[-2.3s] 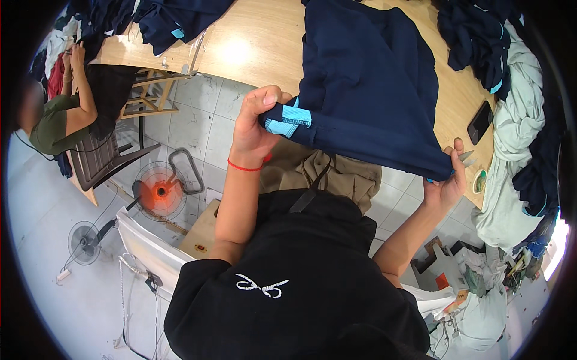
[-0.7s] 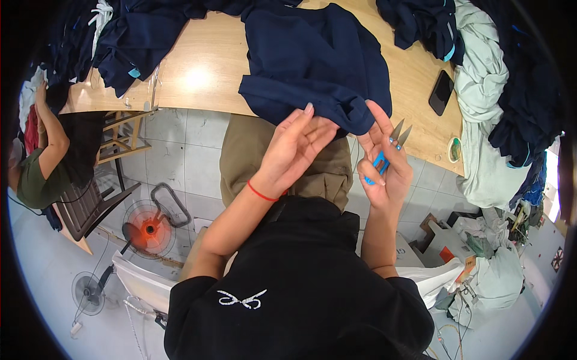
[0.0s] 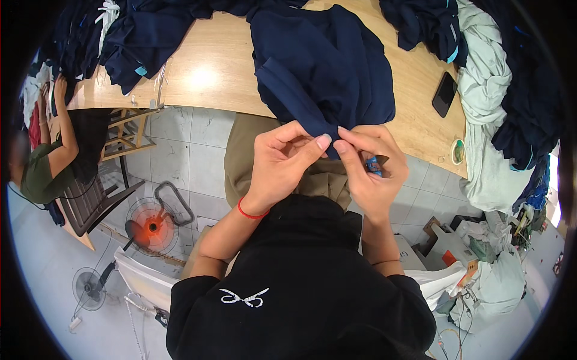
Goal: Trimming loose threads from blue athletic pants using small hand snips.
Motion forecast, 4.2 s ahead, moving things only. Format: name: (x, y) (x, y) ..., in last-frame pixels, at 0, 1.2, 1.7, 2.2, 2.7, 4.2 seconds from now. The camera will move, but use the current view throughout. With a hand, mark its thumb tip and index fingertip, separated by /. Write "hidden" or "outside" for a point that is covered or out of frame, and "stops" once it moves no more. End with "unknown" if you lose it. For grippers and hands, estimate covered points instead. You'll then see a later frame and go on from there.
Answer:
navy athletic pants with light blue trim: (323, 72) (319, 73) (320, 75) (319, 74) (319, 77) (333, 65)
small blue-handled thread snips: (373, 165) (347, 158) (348, 158) (357, 150) hidden (390, 143)
left hand: (326, 140)/(330, 135) (314, 135)/(312, 142) (315, 140)/(313, 147) (313, 139)/(311, 147) (311, 137)/(307, 150) (174, 85)/(193, 53)
right hand: (342, 141)/(346, 130) (324, 156)/(338, 148) (323, 153)/(340, 148) (327, 146)/(339, 134) (357, 139)/(358, 139) (379, 128)/(380, 113)

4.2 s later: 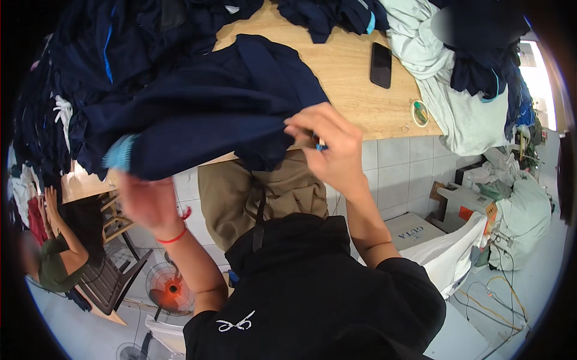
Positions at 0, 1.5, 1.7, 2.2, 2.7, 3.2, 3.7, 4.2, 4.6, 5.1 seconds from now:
small blue-handled thread snips: (318, 144) (280, 161) (297, 150) (292, 165) (282, 161) (275, 168) (309, 145) (332, 131) (344, 123) (340, 118)
left hand: (124, 172)/(127, 143) (237, 161)/(209, 135) (238, 162)/(209, 136) (227, 157)/(221, 135) (231, 160)/(227, 145) (237, 168)/(232, 156) (240, 165)/(236, 156) (208, 165)/(201, 154) (226, 155)/(212, 137) (215, 158)/(198, 143)
right hand: (304, 135)/(293, 123) (261, 166)/(278, 153) (271, 157)/(290, 143) (265, 163)/(267, 149) (270, 164)/(277, 144) (251, 170)/(265, 160) (258, 163)/(267, 160) (281, 140)/(283, 140) (333, 112)/(338, 107) (319, 108)/(328, 100)

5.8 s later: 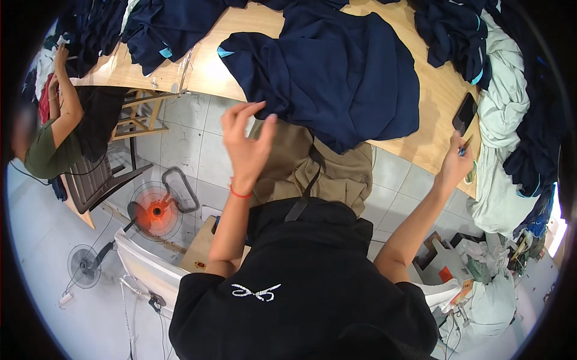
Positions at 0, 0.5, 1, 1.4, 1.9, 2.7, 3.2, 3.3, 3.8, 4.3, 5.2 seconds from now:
navy athletic pants with light blue trim: (335, 76) (335, 76) (350, 80) (354, 83) (355, 82) (355, 82) (321, 65) (326, 64) (335, 81) (331, 72) (335, 92)
small blue-handled thread snips: (464, 147) (430, 151) (360, 160) (366, 165) (356, 163) (385, 140) (428, 140) (422, 144) (459, 101) (369, 153) (437, 150)
left hand: (259, 117)/(258, 106) (267, 124)/(275, 115) (302, 143)/(312, 130) (308, 154)/(320, 140) (310, 156)/(322, 143) (303, 151)/(316, 137) (211, 71)/(208, 55) (250, 90)/(237, 76) (281, 65)/(274, 70) (294, 116)/(290, 93) (237, 94)/(248, 92)
right hand: (458, 136)/(456, 138) (391, 127)/(394, 117) (336, 160)/(355, 145) (341, 161)/(357, 150) (332, 166)/(350, 146) (368, 146)/(380, 130) (422, 127)/(423, 122) (412, 131)/(414, 126) (448, 84)/(462, 81) (356, 145)/(367, 138) (432, 149)/(431, 148)

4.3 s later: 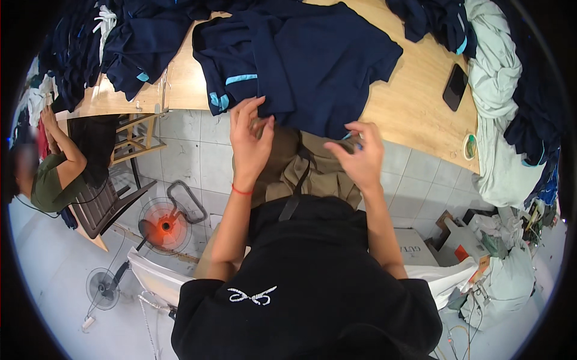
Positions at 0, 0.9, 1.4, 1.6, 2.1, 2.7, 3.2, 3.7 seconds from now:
navy athletic pants with light blue trim: (302, 67) (304, 89) (309, 79) (304, 74) (307, 71) (305, 73) stops
small blue-handled thread snips: (355, 144) (426, 131) (414, 137) (405, 136) (389, 134) (390, 135) (370, 142) (337, 142)
left hand: (272, 119)/(263, 97) (208, 109)/(217, 105) (237, 97)/(283, 93) (243, 97)/(297, 90) (258, 102)/(300, 96) (294, 124)/(306, 112) (304, 139)/(317, 125) (296, 140)/(309, 124)
right hand: (340, 138)/(350, 128) (420, 130)/(419, 129) (410, 125)/(406, 123) (405, 124)/(401, 122) (386, 119)/(384, 123) (372, 122)/(368, 115) (339, 129)/(342, 120) (313, 141)/(334, 128)

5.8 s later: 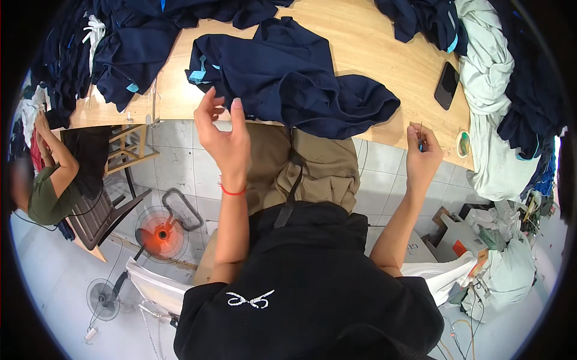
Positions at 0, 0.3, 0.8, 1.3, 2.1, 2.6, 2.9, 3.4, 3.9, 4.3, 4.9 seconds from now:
navy athletic pants with light blue trim: (288, 81) (289, 83) (292, 103) (286, 121) (282, 102) (294, 100) (298, 95) (287, 89) (281, 92) (276, 99) (289, 104)
small blue-handled thread snips: (421, 140) (400, 109) (424, 157) (453, 139) (434, 151) (429, 155) (409, 124) (381, 124) (372, 134) (349, 131) (365, 97)
left hand: (241, 102)/(224, 89) (269, 97)/(260, 88) (162, 122)/(177, 109) (154, 131)/(160, 134) (154, 122)/(162, 112) (165, 120)/(169, 108) (183, 85)/(194, 75) (265, 99)/(251, 96) (277, 116)/(263, 91) (296, 134)/(292, 113) (273, 112)/(268, 103)
right hand: (411, 127)/(413, 130) (391, 104)/(391, 102) (439, 121)/(430, 102) (445, 128)/(442, 119) (442, 129)/(439, 122) (436, 133)/(436, 118) (405, 113)/(404, 95) (373, 114)/(368, 104) (343, 113)/(345, 97) (320, 117)/(321, 115) (347, 85)/(341, 86)

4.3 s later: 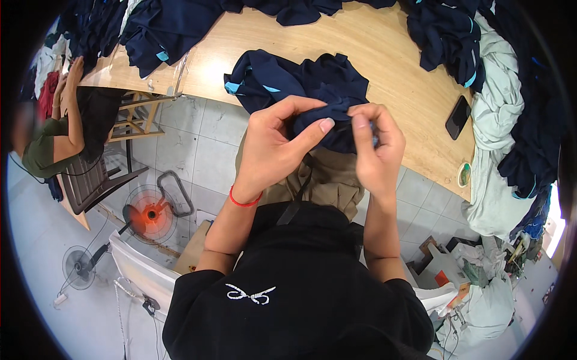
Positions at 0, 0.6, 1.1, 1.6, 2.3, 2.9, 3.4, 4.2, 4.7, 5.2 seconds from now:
navy athletic pants with light blue trim: (311, 94) (322, 103) (294, 96) (292, 90) (301, 99) (303, 104) (325, 112) (346, 128) (306, 97) (320, 116)
small blue-handled thread snips: (374, 137) (393, 110) (399, 142) (342, 130) (336, 192) (361, 121) (386, 154) (461, 171) (470, 170) (437, 94)
left hand: (326, 130)/(325, 110) (308, 106)/(304, 96) (255, 117)/(254, 113) (275, 119)/(271, 125) (299, 135)/(260, 96) (277, 98)/(280, 93) (279, 88)/(288, 76) (316, 175)/(306, 164) (188, 112)/(168, 84) (260, 90)/(245, 48)
right hand: (350, 119)/(352, 118) (379, 96)/(372, 96) (389, 132)/(383, 128) (318, 122)/(312, 99) (328, 160)/(330, 167) (342, 115)/(353, 106) (378, 141)/(386, 133) (444, 150)/(456, 161) (466, 153)/(477, 154) (423, 105)/(428, 81)

